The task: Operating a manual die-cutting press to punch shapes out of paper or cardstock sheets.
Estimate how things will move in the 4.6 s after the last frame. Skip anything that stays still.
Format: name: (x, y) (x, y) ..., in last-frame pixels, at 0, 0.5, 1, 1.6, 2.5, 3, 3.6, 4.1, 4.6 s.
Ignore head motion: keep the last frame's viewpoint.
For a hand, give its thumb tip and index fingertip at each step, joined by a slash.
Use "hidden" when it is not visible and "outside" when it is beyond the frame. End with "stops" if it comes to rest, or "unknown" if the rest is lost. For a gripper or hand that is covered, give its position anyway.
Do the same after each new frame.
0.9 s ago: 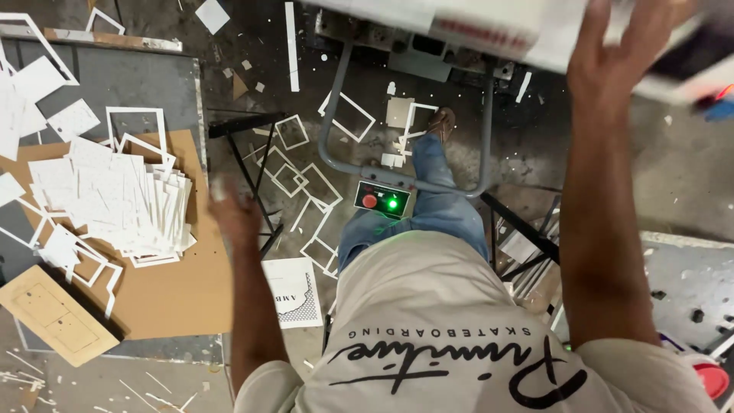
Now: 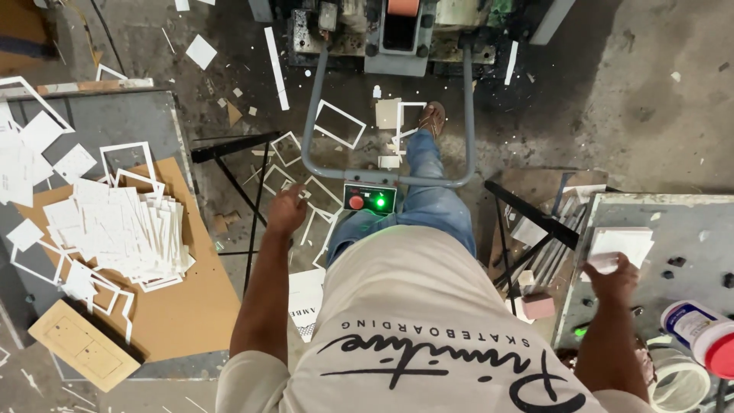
white square card sheet: hidden hidden (436, 29) (404, 145) hidden hidden hidden hidden hidden
white square card sheet: (620, 248) (656, 223) (712, 183) (452, 63) outside hidden hidden hidden (425, 31)
white square card sheet: hidden (619, 251) (619, 251) (619, 251) (619, 251) (619, 251) (622, 250) (680, 253) (669, 122)
left hand: (302, 201)/(303, 184) (331, 172)/(337, 154) (459, 78)/(455, 20) (393, 171)/(405, 149) (154, 220)/(112, 218) (301, 212)/(295, 197) (302, 193)/(301, 178) (360, 131)/(370, 109) (448, 92)/(434, 35)
right hand: (583, 264)/(618, 256) (646, 275)/(646, 284) (714, 217)/(719, 204) (461, 97)/(454, 81) outside (558, 197)/(613, 182) (585, 257)/(607, 261) (675, 269)/(684, 263) (651, 175)/(657, 156)

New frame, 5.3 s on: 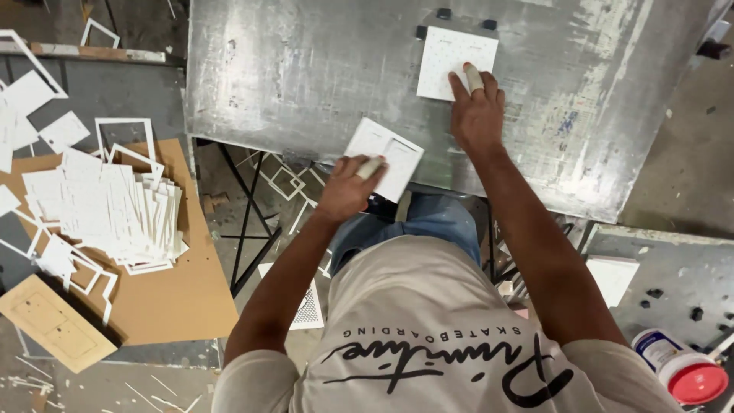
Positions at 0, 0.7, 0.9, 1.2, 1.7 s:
white square card sheet: (456, 65) (447, 26) hidden hidden hidden
left hand: (367, 186)/(384, 165) (146, 218)/(100, 213) (209, 213)/(183, 200) (305, 218)/(302, 202) (312, 204)/(315, 189)
right hand: (457, 102)/(452, 76) (454, 53)/(481, 5) unknown

